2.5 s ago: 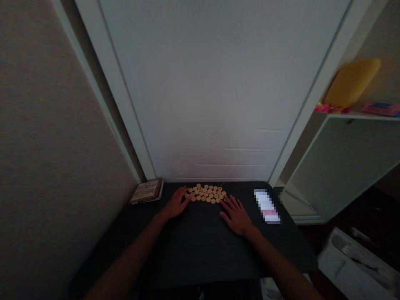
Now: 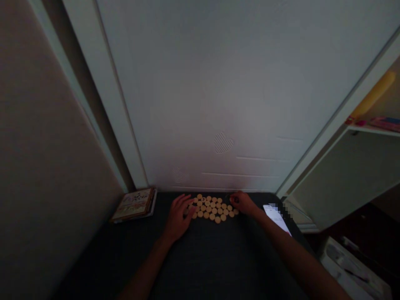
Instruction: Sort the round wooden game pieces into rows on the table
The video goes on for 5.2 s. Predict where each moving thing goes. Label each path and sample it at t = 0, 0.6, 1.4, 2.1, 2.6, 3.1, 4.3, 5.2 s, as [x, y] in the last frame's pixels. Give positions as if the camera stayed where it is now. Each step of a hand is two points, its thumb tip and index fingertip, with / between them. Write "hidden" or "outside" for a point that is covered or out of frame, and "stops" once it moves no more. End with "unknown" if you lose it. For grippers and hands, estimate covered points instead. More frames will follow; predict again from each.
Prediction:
round wooden piece with red character: [233, 199] [224, 223] [219, 240] [220, 239] stops
left hand: [194, 209]/[195, 201] [212, 225]/[212, 221] [219, 236]/[218, 249] [218, 237]/[216, 251] [219, 238]/[217, 247] [220, 239]/[219, 247] [219, 237]/[217, 246] [219, 236]/[218, 243]
right hand: [232, 200]/[229, 200] [225, 229]/[221, 220] [217, 246]/[215, 242] [218, 244]/[219, 241] [220, 242]/[222, 240] [221, 240]/[222, 239] [222, 231]/[222, 236] [221, 244]/[217, 232]

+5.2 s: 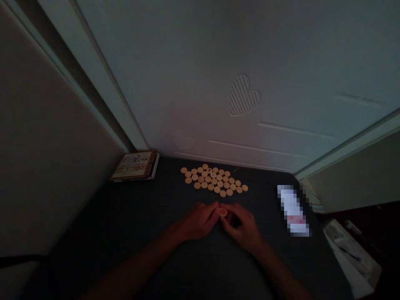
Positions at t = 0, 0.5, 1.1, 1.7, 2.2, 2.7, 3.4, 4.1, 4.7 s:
round wooden piece with red character: [223, 212] [232, 214] [245, 210] [246, 206] [246, 207] [247, 207] stops
left hand: [221, 212]/[220, 217] [223, 215]/[222, 219] [224, 219]/[218, 224] [224, 219]/[216, 225] [224, 219]/[217, 225] [224, 219]/[217, 226] [220, 197]/[216, 203] [211, 173]/[212, 172] [211, 172]/[212, 170]
right hand: [222, 220]/[220, 208] [234, 221]/[231, 211] [247, 216]/[244, 206] [248, 213]/[246, 204] [248, 214]/[245, 203] [250, 213]/[248, 208] [250, 212]/[250, 207] [253, 210]/[253, 206] [253, 209]/[253, 205]

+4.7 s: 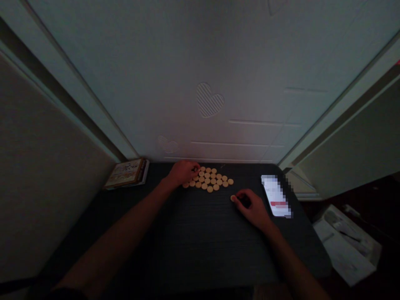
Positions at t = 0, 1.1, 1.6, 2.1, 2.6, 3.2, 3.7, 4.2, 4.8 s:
round wooden piece with black character: [198, 170] [210, 210] [210, 207] [206, 203] [211, 204] [211, 200] [209, 203] stops
left hand: [198, 171]/[199, 170] [210, 215]/[216, 208] [210, 213]/[215, 206] [207, 210]/[211, 202] [209, 211]/[210, 202] [210, 202]/[210, 203] [210, 202]/[210, 203] [213, 213]/[206, 211] [211, 206]/[207, 214]
right hand: [236, 200]/[237, 197] [234, 204]/[234, 197] [229, 207]/[227, 202] [210, 206]/[211, 206] [212, 204]/[213, 202] [216, 203]/[212, 196] [211, 211]/[207, 199] [212, 215]/[207, 205] [211, 214]/[209, 205]

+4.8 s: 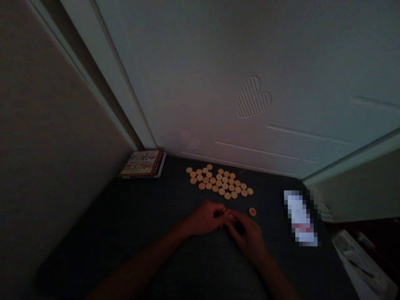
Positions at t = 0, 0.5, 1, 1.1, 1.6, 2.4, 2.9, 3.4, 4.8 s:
round wooden piece with black character: [227, 214] [231, 214] [233, 214] [233, 215] [233, 217] [230, 217] [230, 218] [229, 218] [248, 212]
right hand: [229, 225]/[227, 214] [231, 222]/[229, 211] [233, 222]/[232, 210] [234, 222]/[232, 211] [231, 223]/[231, 217] [229, 225]/[228, 224] [228, 225]/[228, 214] [229, 225]/[227, 215] [248, 218]/[249, 207]

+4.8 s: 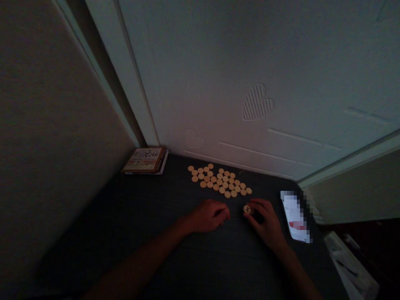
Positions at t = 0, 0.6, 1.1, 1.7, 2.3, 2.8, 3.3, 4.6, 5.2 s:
round wooden piece with dark character: [249, 191] [249, 191] [249, 191] [249, 191] [251, 193] [258, 202] [259, 210] hidden hidden
left hand: [227, 214]/[228, 222] [228, 214]/[229, 222] [231, 218]/[229, 222] [232, 220]/[229, 222] [232, 220]/[230, 222] [231, 220]/[229, 221] [231, 220]/[229, 221] [234, 224]/[226, 222] [229, 218]/[224, 221]
right hand: [246, 215]/[247, 206] [243, 214]/[244, 205] [244, 215]/[246, 205] [252, 204]/[251, 193] [258, 202]/[250, 192] [256, 208]/[257, 203] [262, 217]/[258, 209] [231, 222]/[226, 216] [229, 225]/[224, 212]

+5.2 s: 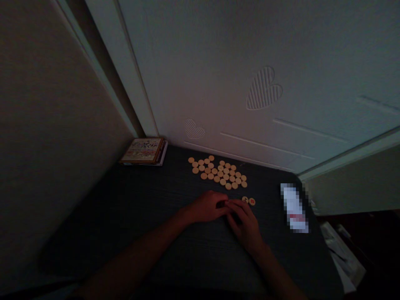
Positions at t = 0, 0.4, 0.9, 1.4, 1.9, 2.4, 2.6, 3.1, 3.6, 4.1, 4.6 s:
round wooden piece with dark character: hidden hidden [232, 203] [230, 204] [233, 203] [238, 200] [250, 196] [241, 199] stops
right hand: [230, 215]/[225, 203] [231, 213]/[228, 202] [233, 209]/[232, 201] [231, 211]/[230, 202] [232, 208]/[234, 200] [238, 207]/[240, 200] [250, 202]/[252, 195] [242, 207]/[242, 195] [240, 205]/[239, 193] stops

